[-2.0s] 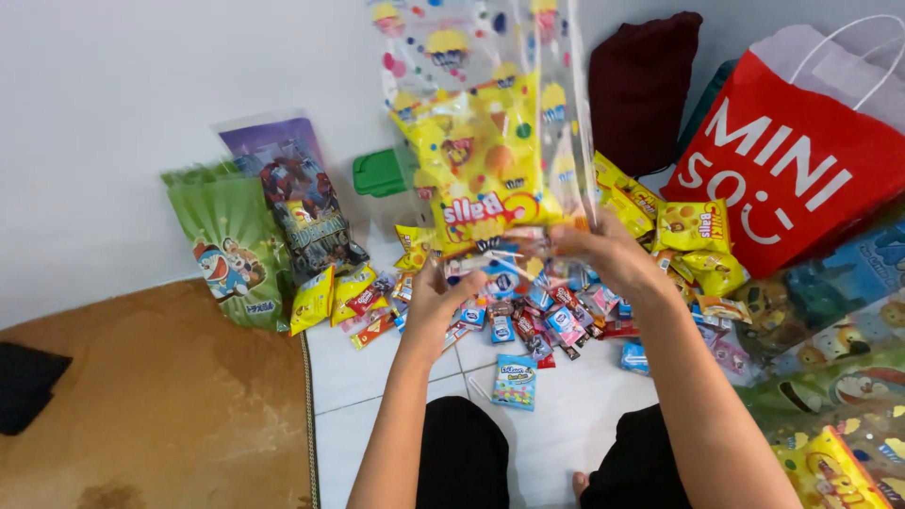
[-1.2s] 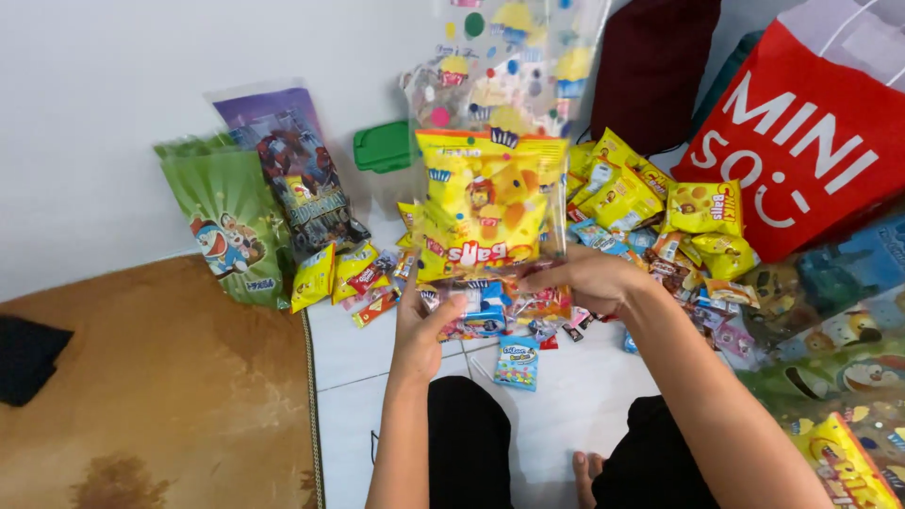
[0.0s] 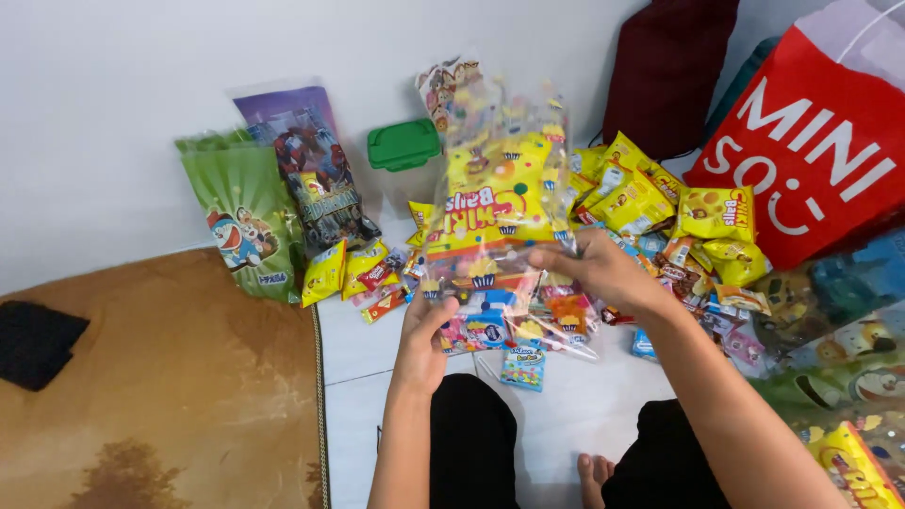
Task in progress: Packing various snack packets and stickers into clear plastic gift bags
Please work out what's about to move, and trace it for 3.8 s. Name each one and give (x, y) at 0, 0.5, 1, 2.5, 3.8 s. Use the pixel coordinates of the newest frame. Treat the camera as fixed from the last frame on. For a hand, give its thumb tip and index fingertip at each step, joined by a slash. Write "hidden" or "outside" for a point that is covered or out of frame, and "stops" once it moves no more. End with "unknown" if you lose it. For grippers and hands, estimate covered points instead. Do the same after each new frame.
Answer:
clear cupcake-print gift bag: (502, 219) (501, 241) (521, 295) (548, 314) (534, 306)
yellow Chiki Balls packet: (502, 195) (504, 192) (504, 219) (504, 219) (505, 229)
left hand: (452, 303)/(445, 266) (475, 313)/(462, 273) (480, 302)/(484, 299) (511, 298)/(526, 286) (487, 227)/(482, 237)
right hand: (533, 259)/(552, 286) (534, 229)/(529, 226) (543, 282)/(542, 267) (587, 272)/(595, 275) (607, 287)/(580, 269)

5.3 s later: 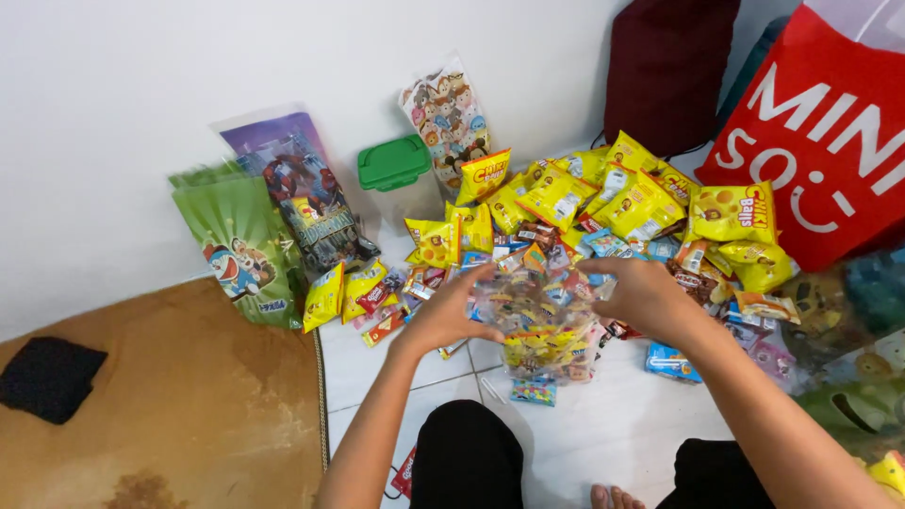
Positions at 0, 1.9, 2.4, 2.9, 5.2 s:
clear cupcake-print gift bag: (540, 322) (248, 294) stops
yellow Chiki Balls packet: (544, 339) (259, 307) stops
left hand: (504, 344)/(494, 266) (359, 423)/(342, 404) (433, 499)/(403, 455) (426, 495)/(408, 452) unknown

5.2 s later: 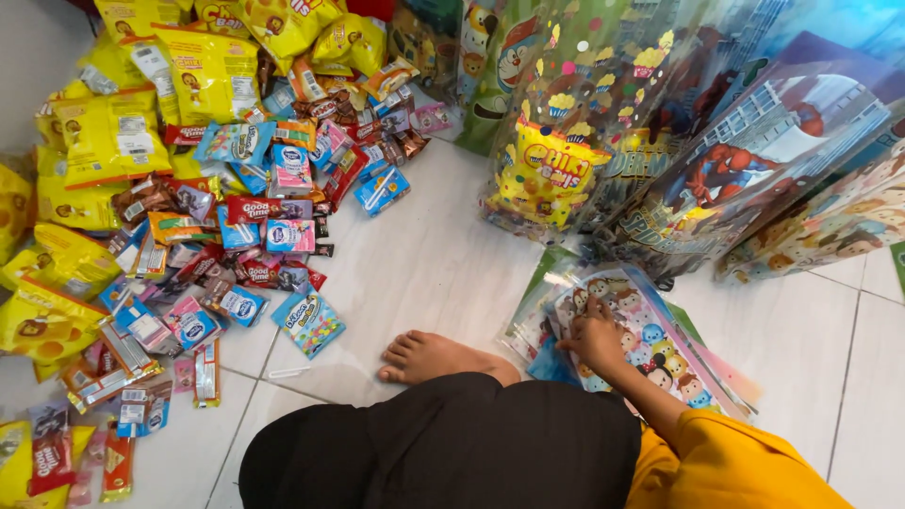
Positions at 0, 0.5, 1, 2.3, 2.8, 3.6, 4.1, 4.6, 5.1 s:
Disney Tsum Tsum gift bag: (636, 339) (635, 346) (361, 265) (217, 279) (196, 279) (176, 280) (181, 280) (183, 278) (193, 273)
blue and pink milk carton: hidden hidden hidden (277, 178) (277, 178) (279, 175) (238, 219) (290, 311) (309, 305)
right hand: (558, 348)/(575, 341) (582, 321)/(627, 288) (371, 272)/(366, 276) (326, 288)/(319, 267) (326, 292)/(314, 269) (278, 183)/(276, 156) (260, 208)/(240, 223) (319, 308)/(283, 297) (272, 284)/(251, 287)

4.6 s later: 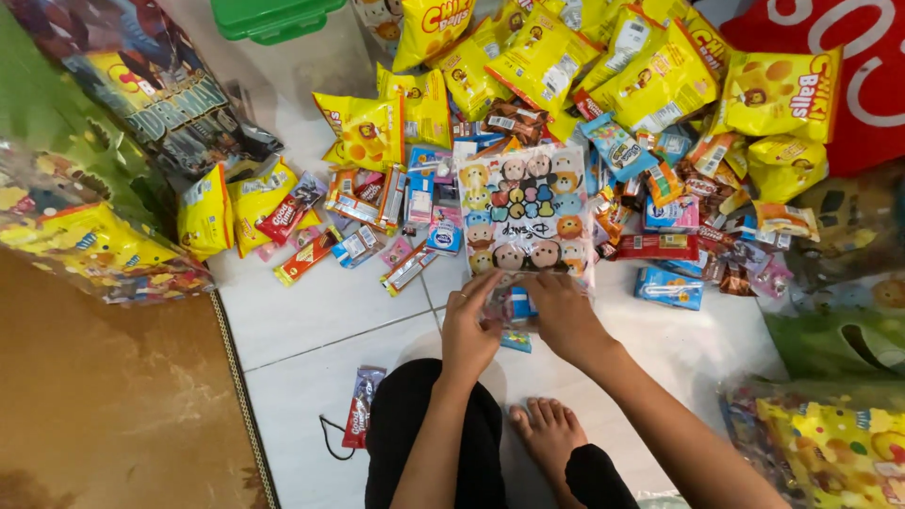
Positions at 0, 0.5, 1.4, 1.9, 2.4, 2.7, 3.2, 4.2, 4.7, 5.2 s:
red snack packet: (655, 247) (655, 247) (655, 247) (655, 247) (631, 243) (645, 248) (512, 297) (528, 287) stops
small orange snack packet: (663, 184) (663, 184) (663, 184) (663, 184) (663, 184) (663, 184) (663, 184) (663, 184) (668, 181) (573, 270)
right hand: (534, 321)/(521, 285) (551, 285)/(534, 270) (665, 256)/(654, 247) (655, 267)/(649, 241) (651, 237)/(646, 236) (643, 258)/(645, 241) (535, 288)/(529, 290) (647, 243)/(646, 213) (666, 197)/(669, 195) (576, 296)/(585, 267)

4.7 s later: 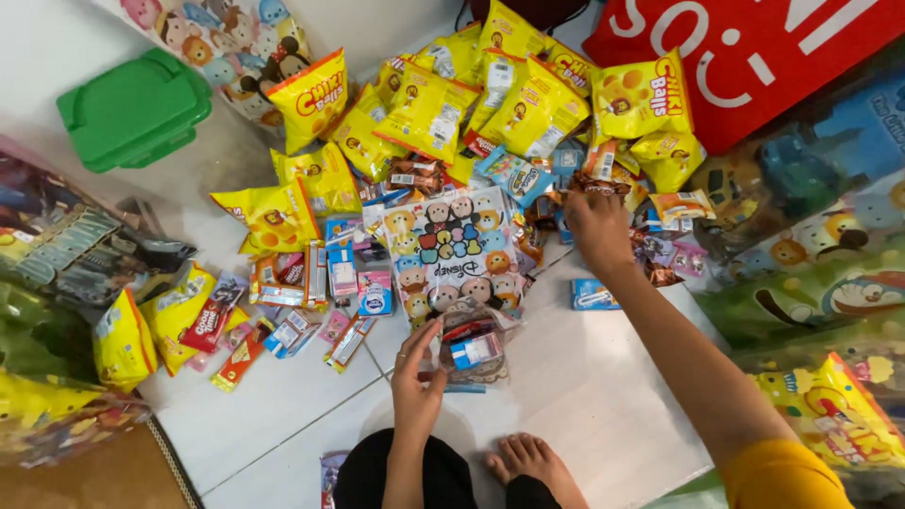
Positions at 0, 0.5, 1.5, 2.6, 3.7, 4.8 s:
small orange snack packet: (568, 195) (497, 307) (460, 332) stops
right hand: (573, 209)/(574, 207) (505, 333)/(505, 303) (475, 334)/(473, 322) (532, 225)/(537, 206) (486, 343)/(484, 340) (549, 289)/(541, 268)

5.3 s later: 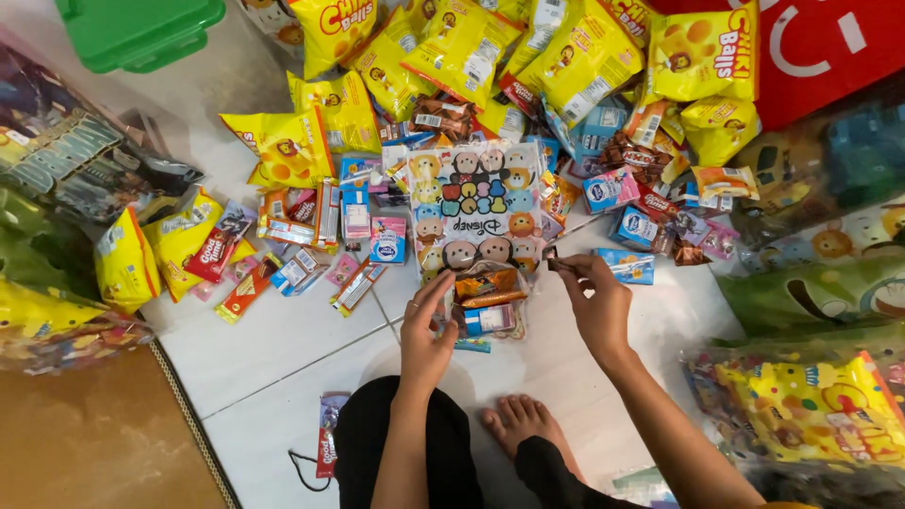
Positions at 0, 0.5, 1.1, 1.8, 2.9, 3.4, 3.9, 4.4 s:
small dark candy: (550, 256) (465, 311) hidden hidden hidden hidden hidden hidden
small pink candy packet: (342, 269) (342, 269) (342, 269) (342, 269) (342, 269) (347, 271) (380, 282) (445, 299)
left hand: (450, 324)/(452, 275) (452, 328)/(454, 275) (452, 326)/(453, 275) (451, 326)/(453, 276) (350, 287)/(336, 266) (360, 286)/(339, 270) (376, 293)/(377, 277) (432, 304)/(433, 289)
right hand: (563, 271)/(565, 262) (466, 326)/(455, 311) (559, 266)/(552, 255) (566, 286)/(559, 276) (522, 319)/(510, 298) stops

